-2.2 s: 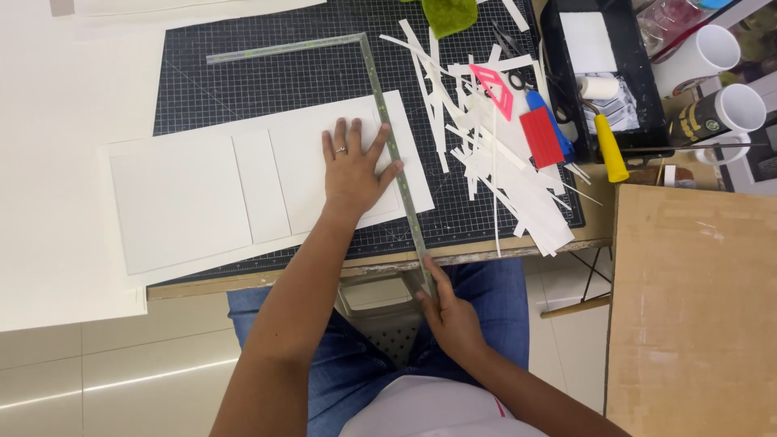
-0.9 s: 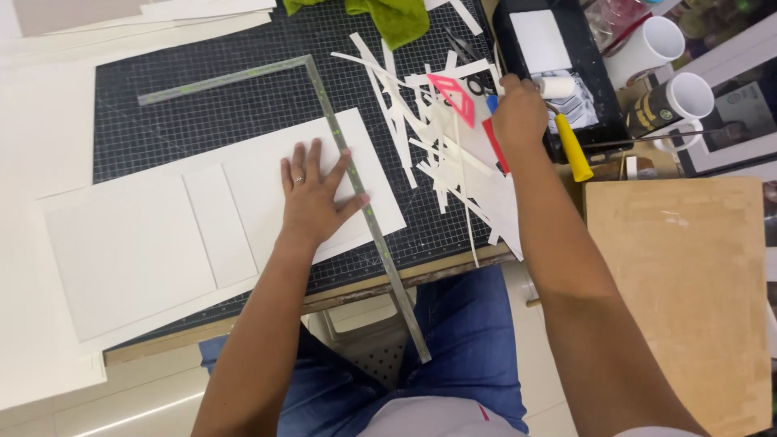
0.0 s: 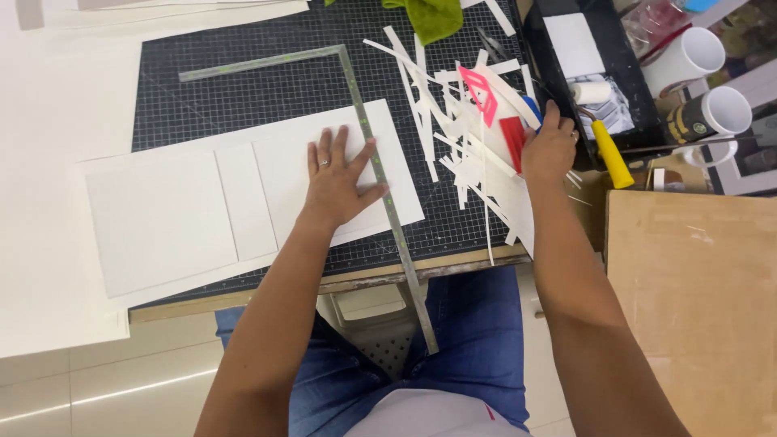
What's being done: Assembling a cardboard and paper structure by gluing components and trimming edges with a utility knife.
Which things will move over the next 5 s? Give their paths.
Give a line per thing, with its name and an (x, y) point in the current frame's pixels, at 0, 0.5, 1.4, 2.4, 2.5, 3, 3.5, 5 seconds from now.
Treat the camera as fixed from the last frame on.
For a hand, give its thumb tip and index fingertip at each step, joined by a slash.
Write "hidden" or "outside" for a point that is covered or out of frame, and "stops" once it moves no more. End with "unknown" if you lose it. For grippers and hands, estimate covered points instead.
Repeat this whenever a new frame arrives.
blue utility knife: (533, 110) (488, 167) (402, 177) (363, 143) (363, 142) (365, 156) (394, 234) (429, 290)
left hand: (389, 188)/(374, 143) (389, 186)/(375, 141) (384, 195)/(368, 134) (379, 197)/(363, 136) (378, 196)/(363, 137) (378, 196)/(364, 136) (386, 200)/(364, 129) (260, 263)/(226, 245)
right hand: (531, 131)/(554, 103) (494, 180)/(503, 156) (412, 186)/(418, 153) (382, 160)/(382, 126) (379, 161)/(380, 126) (381, 172)/(379, 142) (406, 261)/(409, 222) (435, 303)/(446, 286)

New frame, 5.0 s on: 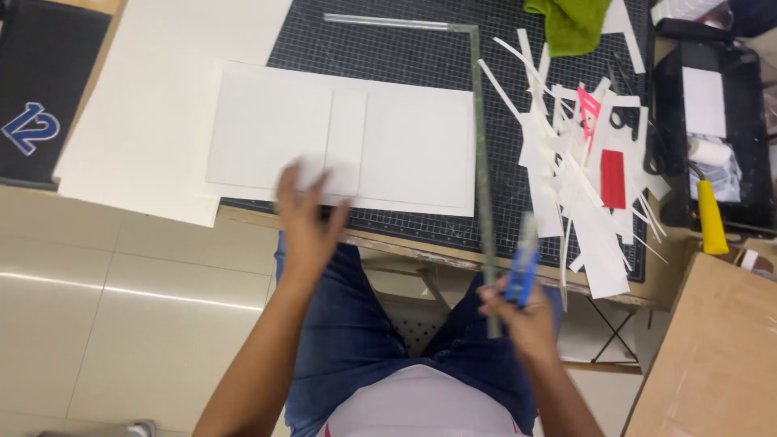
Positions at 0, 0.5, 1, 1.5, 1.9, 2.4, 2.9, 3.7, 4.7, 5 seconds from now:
metal L-shaped ruler: (481, 140) (568, 119) stops
blue utility knife: (523, 265) (684, 236) (428, 102) (450, 255) (473, 251) (507, 214) (489, 135) (476, 132) (481, 218) (482, 237)
white sheet with three glued cardboard panels: (345, 142) (345, 142) (344, 139) (315, 189) (315, 217) (349, 147) stops
left hand: (347, 200)/(328, 173) (244, 193)/(205, 196) (245, 185)/(221, 193) (301, 261)/(291, 241) (228, 226)/(250, 196) (400, 92)/(404, 64) (454, 142)/(461, 116) (462, 159)/(462, 125) stops
right hand: (486, 296)/(501, 284) (647, 245)/(667, 252) (426, 122)/(439, 110) (430, 280)/(426, 268) (453, 274)/(453, 268) (495, 229)/(503, 219) (479, 152)/(495, 117) (470, 154)/(480, 118) (478, 249)/(487, 208) (477, 266)/(487, 225)

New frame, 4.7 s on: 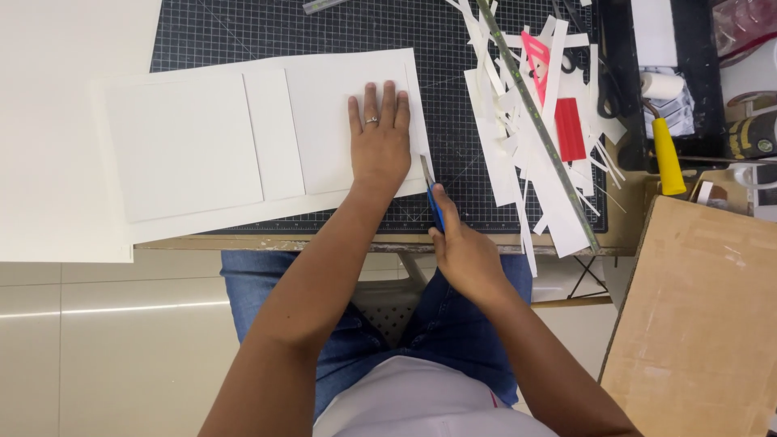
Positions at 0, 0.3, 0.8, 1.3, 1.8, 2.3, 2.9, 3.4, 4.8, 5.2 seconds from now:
blue utility knife: (433, 202) (439, 220) (463, 247) (386, 93) (412, 240) (404, 131) (482, 75) (343, 226) (355, 238) (394, 265)
white sheet with three glued cardboard panels: (273, 135) (273, 135) (273, 135) (276, 144) (274, 206) (302, 192) (360, 68) stops
left hand: (398, 132)/(402, 96) (402, 130)/(403, 93) (399, 128)/(400, 96) (358, 242)/(339, 214) (272, 280)/(216, 269) (241, 266)/(240, 215) (273, 88)/(258, 31) (290, 131)/(279, 93) (287, 168)/(273, 129) (295, 180)/(269, 146)
right hand: (435, 235)/(438, 189) (438, 251)/(442, 205) (462, 278)/(458, 227) (392, 115)/(392, 88) (413, 269)/(413, 240) (376, 147)/(391, 141) (450, 84)/(471, 73) (349, 248)/(331, 206) (385, 270)/(352, 236) (407, 290)/(382, 246)

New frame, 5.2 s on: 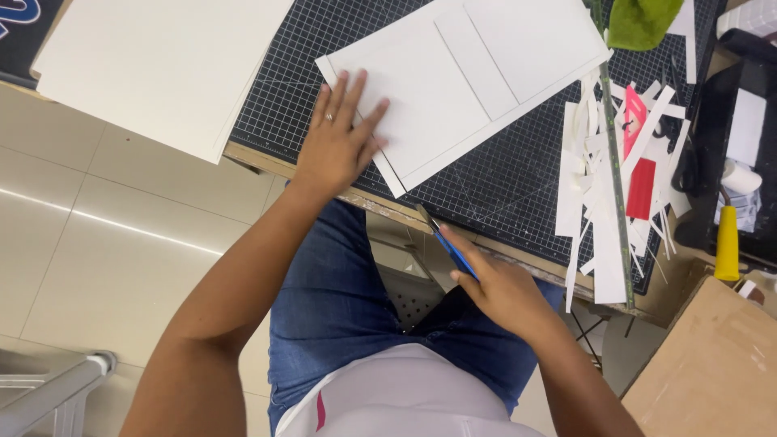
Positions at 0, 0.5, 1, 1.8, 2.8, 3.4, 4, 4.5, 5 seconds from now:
blue utility knife: (452, 249) (541, 178) (512, 191) (381, 130) (380, 135) (452, 191) (506, 203) (479, 214) (444, 182)
left hand: (390, 140)/(387, 99) (416, 228)/(436, 180) (352, 130)/(334, 88) (322, 86)/(342, 76) (324, 85)/(336, 74) (309, 71)/(316, 37) (326, 81)/(311, 66) (326, 91)/(321, 90) (318, 92)/(323, 39)
right hand: (456, 276)/(446, 227) (529, 180)/(535, 167) (493, 199)/(501, 186) (386, 155)/(380, 109) (394, 173)/(362, 114) (461, 200)/(464, 155) (489, 216)/(535, 176) (464, 216)/(471, 197) (440, 198)/(455, 150)

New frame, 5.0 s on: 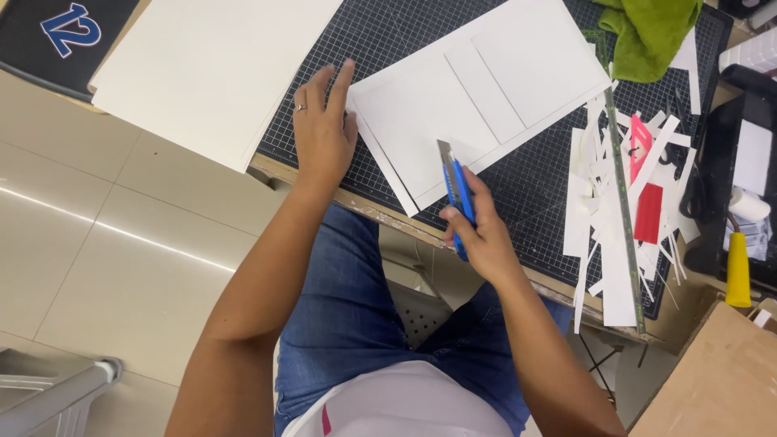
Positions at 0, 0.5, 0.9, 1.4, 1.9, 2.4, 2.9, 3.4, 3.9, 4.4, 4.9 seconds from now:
blue utility knife: (456, 197) (392, 157) (379, 141) (404, 181) (502, 258) (614, 248) (572, 225) (553, 194) (568, 183) (564, 185) (556, 160)
white sheet with three glued cardboard panels: (486, 91) (486, 91) (486, 91) (486, 91) (486, 91) (486, 91) (493, 91) (472, 112) (460, 107) (452, 97) (452, 97)
narrow white paper strip: (385, 166) (385, 166) (385, 166) (380, 159) (386, 191) (565, 261) (646, 213) stops
left hand: (341, 112)/(350, 65) (359, 121)/(366, 113) (360, 120)/(367, 113) (354, 114)/(349, 83) (365, 161)/(347, 124) (467, 224)/(468, 194) (367, 77)/(370, 55) (394, 199)/(400, 167) (488, 164)/(498, 126) (500, 118)/(498, 87) (496, 124)/(495, 97)
right hand: (452, 212)/(467, 168) (396, 177)/(388, 141) (388, 180)/(382, 141) (403, 202)/(400, 160) (492, 264)/(488, 249) (570, 250)/(591, 247) (547, 221)/(556, 214) (527, 191)/(541, 189) (544, 181)/(556, 180) (557, 189)/(569, 175) (545, 182)/(572, 145)

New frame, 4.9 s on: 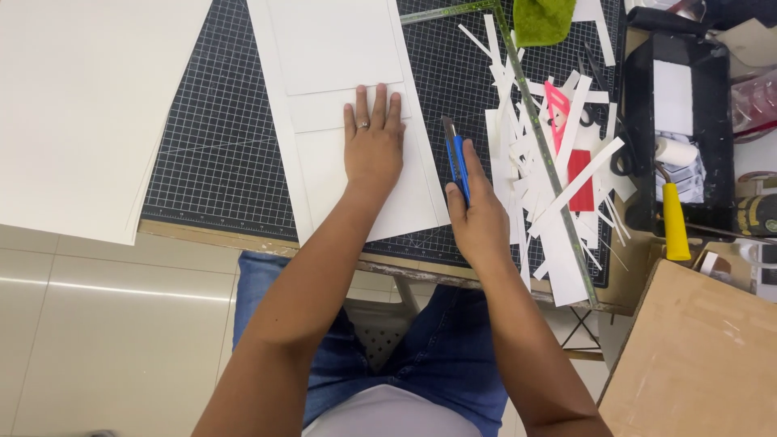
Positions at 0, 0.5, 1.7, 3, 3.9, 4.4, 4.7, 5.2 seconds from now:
blue utility knife: (456, 161) (433, 158) (428, 157) stops
right hand: (451, 187)/(469, 142) (431, 182)/(440, 140) (427, 183)/(434, 146) stops

